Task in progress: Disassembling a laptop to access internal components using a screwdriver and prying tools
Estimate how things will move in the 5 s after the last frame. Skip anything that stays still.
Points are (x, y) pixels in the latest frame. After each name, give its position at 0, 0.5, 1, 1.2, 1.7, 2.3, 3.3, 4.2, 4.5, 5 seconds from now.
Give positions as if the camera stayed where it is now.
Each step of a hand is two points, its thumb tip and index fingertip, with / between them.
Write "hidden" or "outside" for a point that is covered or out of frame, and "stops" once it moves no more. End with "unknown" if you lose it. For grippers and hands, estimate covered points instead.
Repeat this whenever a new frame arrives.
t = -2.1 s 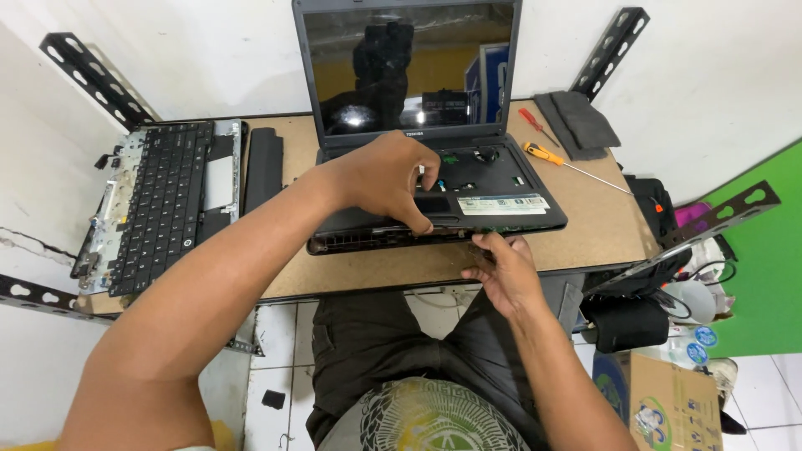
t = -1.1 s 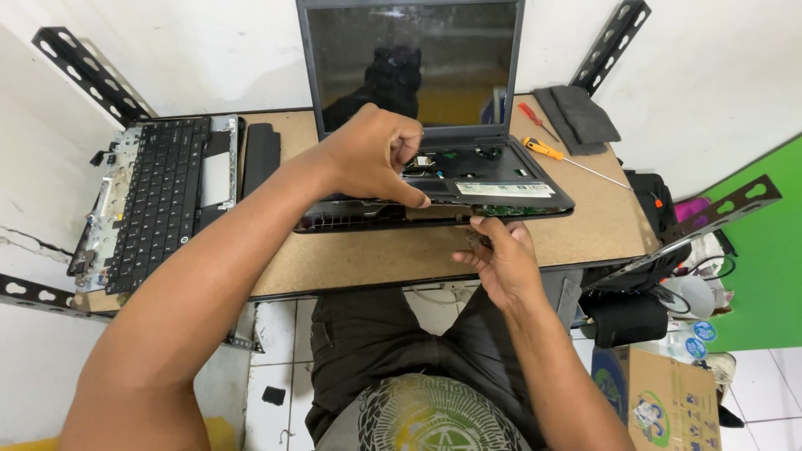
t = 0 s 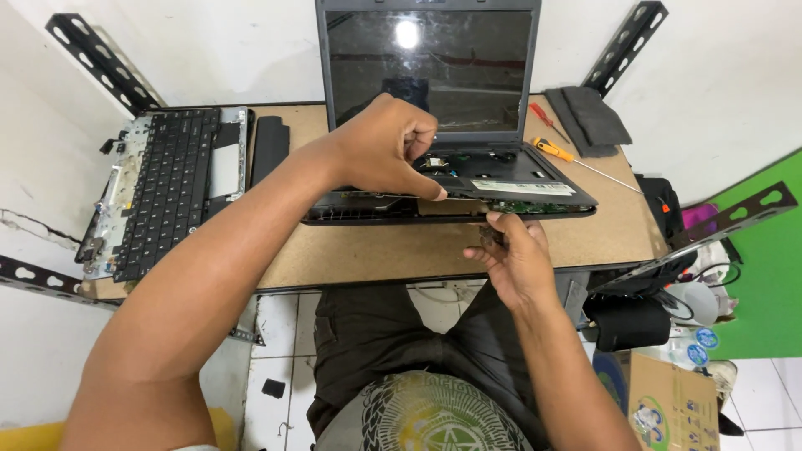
small metal prying bracket: (491, 236) (484, 240) (466, 236) (467, 235) (469, 233) (468, 239) (470, 247) (476, 238) stops
left hand: (437, 188)/(409, 165) (438, 202)/(410, 173) (436, 207)/(409, 175) (435, 205)/(408, 174) (436, 201)/(408, 170) (441, 200)/(404, 168) (433, 222)/(471, 189) (434, 206)/(453, 212) (438, 203)/(456, 207) (443, 199)/(460, 199)
right hand: (487, 217)/(499, 219) (485, 213)/(498, 235) (463, 212)/(487, 225) (460, 210)/(487, 222) (460, 207)/(488, 219) (466, 214)/(498, 229) (461, 224)/(481, 222) (469, 216)/(493, 221) (468, 216)/(496, 224) (469, 211)/(502, 225)

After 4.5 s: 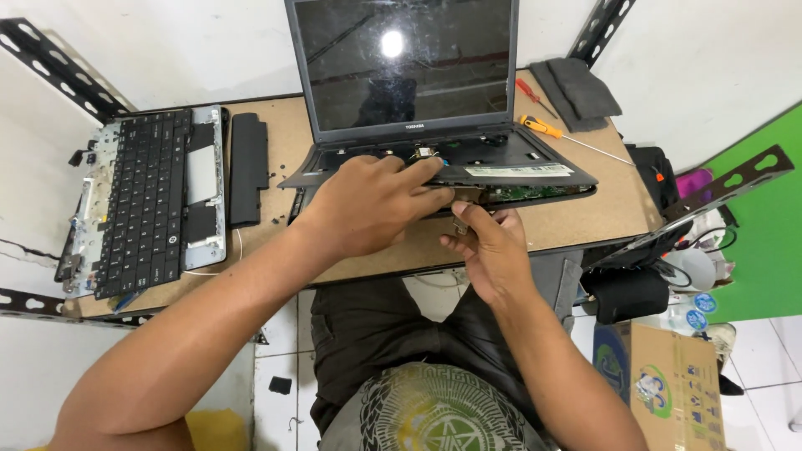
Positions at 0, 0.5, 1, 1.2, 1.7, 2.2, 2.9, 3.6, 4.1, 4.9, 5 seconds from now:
black Toshiba laptop: (431, 149) (427, 147) (429, 146) (429, 146) (427, 146) (429, 151) (444, 170) (432, 156) (427, 150) (415, 117) (416, 112)
small metal prying bracket: (460, 227) (460, 226) (459, 221) (460, 220) (461, 219) (466, 232) (596, 202) (594, 178) (592, 168) (572, 125) (569, 115)
left hand: (419, 196)/(438, 198) (423, 191)/(442, 190) (420, 189)/(443, 191) (417, 189)/(440, 192) (404, 198)/(434, 199) (400, 205)/(439, 210) (389, 166)/(435, 173) (399, 120)/(421, 116) (293, 91)/(303, 97) (222, 32)/(275, 78) (227, 23)/(271, 71)
right hand: (453, 205)/(483, 211) (453, 201)/(489, 212) (454, 198)/(486, 211) (453, 199)/(476, 202) (455, 189)/(476, 191) (473, 215)/(479, 205) (551, 180)/(590, 182) (557, 159)/(591, 139) (558, 148)/(590, 130) (549, 98)/(553, 97) (549, 91)/(546, 92)

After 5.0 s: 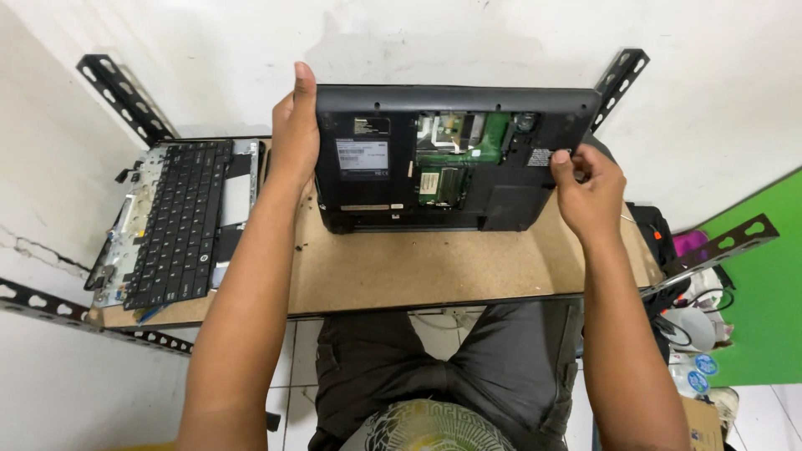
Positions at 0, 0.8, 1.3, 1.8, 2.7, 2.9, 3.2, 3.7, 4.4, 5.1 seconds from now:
black Toshiba laptop: (445, 162) (435, 150) (434, 146) (434, 146) (434, 147) (434, 148) (434, 150) (435, 152) (437, 155) (447, 173)
small metal prying bracket: (580, 174) (564, 175) (556, 180) (557, 186) (558, 187) (559, 188) hidden hidden hidden hidden
left hand: (296, 78)/(323, 117) (341, 140)/(313, 122) (339, 148)/(316, 134) (337, 154)/(317, 148) (330, 155)/(318, 157) (331, 154)/(321, 160) (331, 154)/(322, 160) (331, 154)/(319, 160) (334, 151)/(316, 145) (330, 150)/(327, 141)
right hand: (562, 152)/(560, 153) (545, 149)/(562, 155) (547, 153)/(554, 163) (548, 160)/(551, 168) (550, 164)/(547, 175) (549, 165)/(547, 177) (550, 167)/(548, 182) (550, 171)/(548, 186) (545, 181)/(545, 198) (547, 226)/(548, 238)

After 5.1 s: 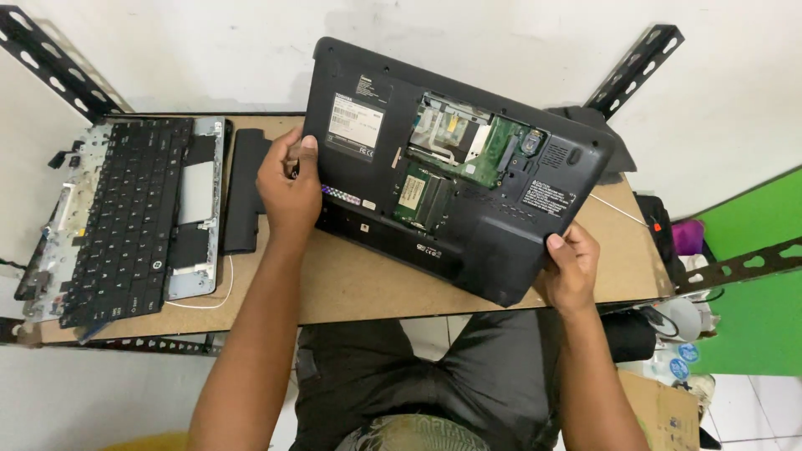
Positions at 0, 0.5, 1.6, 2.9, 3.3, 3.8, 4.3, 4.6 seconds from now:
black Toshiba laptop: (445, 172) (446, 173) (452, 179) (452, 197) (450, 197) (449, 196) (446, 199) (446, 205)
orange-handled screwdriver: (601, 202) (601, 202) hidden (740, 214) (664, 225) (604, 238) (596, 229) (622, 229)
left hand: (306, 141)/(302, 129) (307, 139)/(303, 128) (309, 162)/(314, 172) (310, 195)/(313, 201) (310, 197)/(313, 198) (304, 197)/(311, 201) (336, 174)/(309, 146) (487, 152)/(490, 107)
right hand: (555, 235)/(554, 248) (555, 226)/(569, 204) (596, 207)/(600, 208) (685, 197)/(761, 190) (606, 206)/(658, 202) (556, 200)/(569, 229) (551, 206)/(569, 209) (575, 210)/(676, 174)

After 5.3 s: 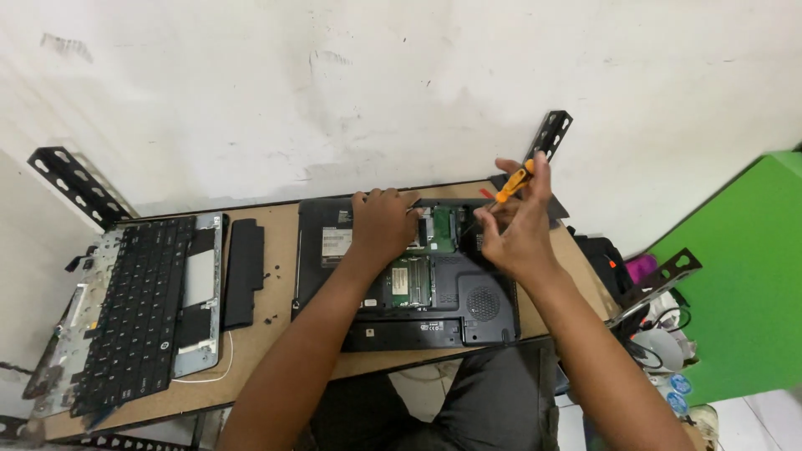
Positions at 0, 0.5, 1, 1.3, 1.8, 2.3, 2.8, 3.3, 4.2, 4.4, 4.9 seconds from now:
black Toshiba laptop: (406, 272) (403, 287) stops
orange-handled screwdriver: (501, 198) (465, 198) (457, 206) (458, 204) (468, 202) (463, 206) (463, 208) (473, 201) (458, 206) (458, 205) (465, 197)
left hand: (419, 210)/(416, 198) (408, 232)/(407, 227) (410, 232)/(407, 227) (411, 233)/(407, 227) (412, 233)/(409, 225) (462, 235)/(448, 247) (457, 234)/(435, 242) (470, 237)/(453, 243) (464, 232)/(443, 242) (462, 229)/(437, 240) (461, 227)/(443, 234)
right hand: (482, 207)/(547, 155) (464, 197)/(467, 163) (461, 196)/(449, 172) (463, 196)/(453, 166) (466, 198)/(465, 160) (449, 199)/(462, 163) (460, 186)/(461, 166) (454, 182)/(470, 179) (449, 186)/(477, 182) (460, 179)/(461, 169) (455, 178)/(478, 173)

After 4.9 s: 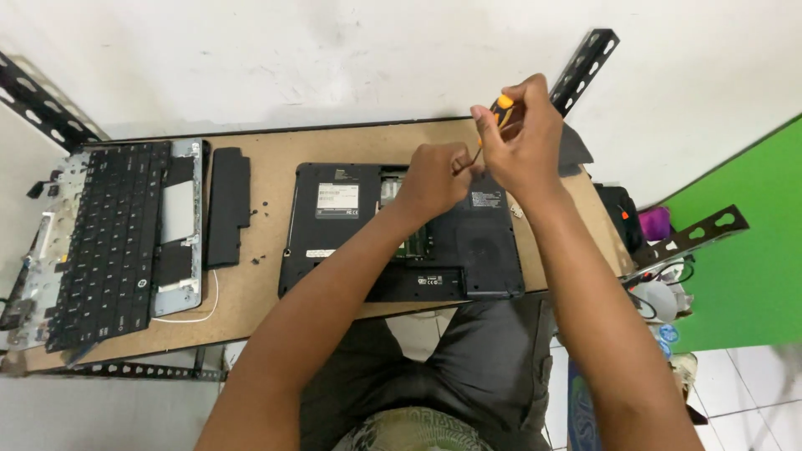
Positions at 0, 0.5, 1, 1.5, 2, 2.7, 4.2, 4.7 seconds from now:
orange-handled screwdriver: (487, 134) (477, 146) (485, 146) (482, 142) (490, 145) (480, 144) (485, 145) (488, 146)
left hand: (477, 171)/(456, 178) (473, 172)/(447, 180) (476, 173)/(451, 186) (478, 170)/(458, 183) (474, 174)/(463, 184) (469, 179)/(464, 186) (469, 186)/(465, 188) (467, 187)/(465, 190)
right hand: (478, 110)/(506, 104) (474, 119)/(478, 109) (497, 116)/(488, 91) (489, 115)/(480, 87) (487, 136)/(481, 104) (484, 142)/(482, 120) (478, 151)/(483, 146) (474, 149)/(487, 144)

